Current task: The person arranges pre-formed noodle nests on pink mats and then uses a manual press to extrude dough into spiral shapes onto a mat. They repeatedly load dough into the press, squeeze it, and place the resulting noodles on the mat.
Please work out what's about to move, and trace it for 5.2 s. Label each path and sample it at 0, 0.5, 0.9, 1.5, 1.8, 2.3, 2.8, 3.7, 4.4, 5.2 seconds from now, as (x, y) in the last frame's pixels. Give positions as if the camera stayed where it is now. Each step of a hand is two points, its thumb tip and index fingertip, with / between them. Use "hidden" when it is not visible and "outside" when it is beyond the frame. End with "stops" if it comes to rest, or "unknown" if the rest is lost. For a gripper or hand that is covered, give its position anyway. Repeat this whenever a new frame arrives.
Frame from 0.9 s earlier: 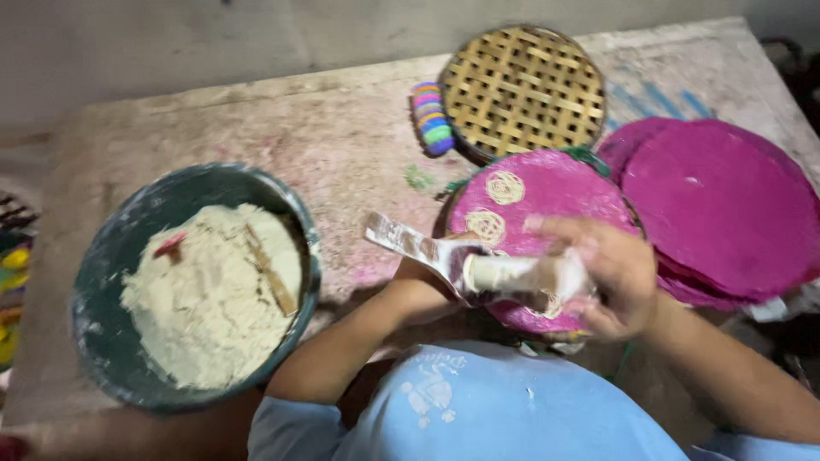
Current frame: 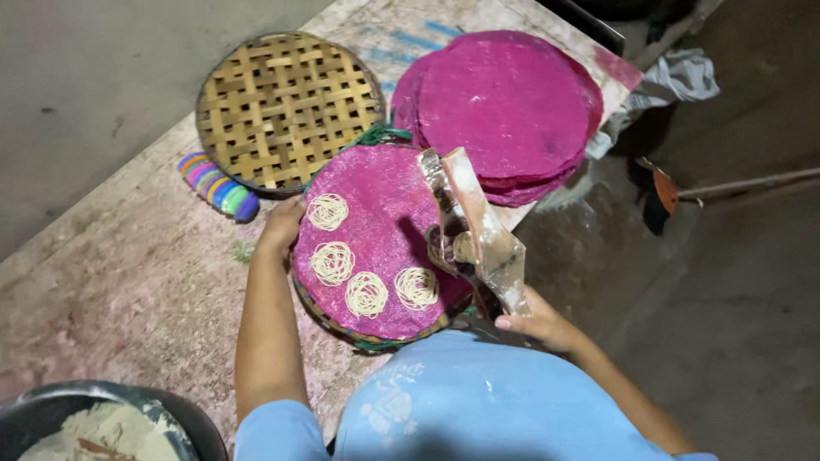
wooden noodle press: (471, 243) (489, 218) (441, 223) (377, 260) (356, 244) (342, 243) (352, 226) (407, 205) (400, 211) (390, 173)
left hand: (307, 192)/(310, 187) (338, 308)/(322, 297) (319, 328)/(283, 325) (242, 255)/(264, 207) (229, 231)/(241, 222) (215, 229)/(231, 223) (261, 211)/(300, 208) (283, 188)/(304, 187) (278, 199)/(299, 199) (349, 226)/(339, 213)
right hand: (500, 322)/(488, 279) (504, 293)/(480, 260) (475, 292)/(451, 264) (441, 245)/(439, 286) (412, 238)/(439, 264) (389, 236)/(424, 265) (394, 227)/(413, 246) (451, 199)/(469, 233) (436, 198)/(461, 220) (433, 175)/(442, 192)

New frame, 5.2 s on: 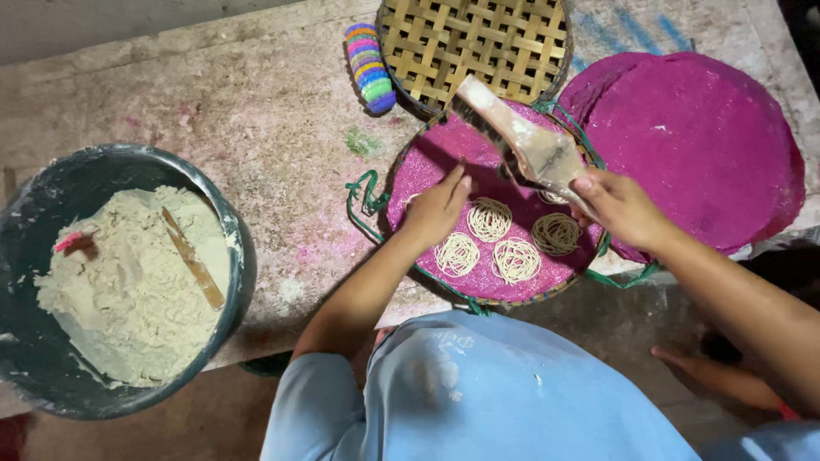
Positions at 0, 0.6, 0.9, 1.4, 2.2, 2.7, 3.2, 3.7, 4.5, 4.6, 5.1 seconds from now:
wooden noodle press: (538, 154) (525, 134) (533, 129) (531, 115) (493, 127) (465, 131) (468, 116) (468, 98) (330, 223) (307, 233) (258, 243)
left hand: (465, 178)/(460, 161) (413, 70)/(439, 87) (421, 76)/(445, 92) (415, 68)/(444, 80) (396, 99)/(421, 88) (358, 96)/(380, 107) (359, 87)/(378, 96) (407, 95)/(435, 112) (330, 308)/(291, 271) (306, 321)/(263, 292) (245, 338)/(209, 335)
right hand: (581, 181)/(574, 202) (566, 144)/(574, 174) (573, 130)/(582, 151) (572, 119)/(585, 143) (542, 129)/(539, 158) (502, 126)/(514, 134) (502, 111)/(520, 130) (513, 105)/(515, 112) (402, 207)/(400, 285) (382, 211)/(386, 290) (346, 226)/(352, 302)

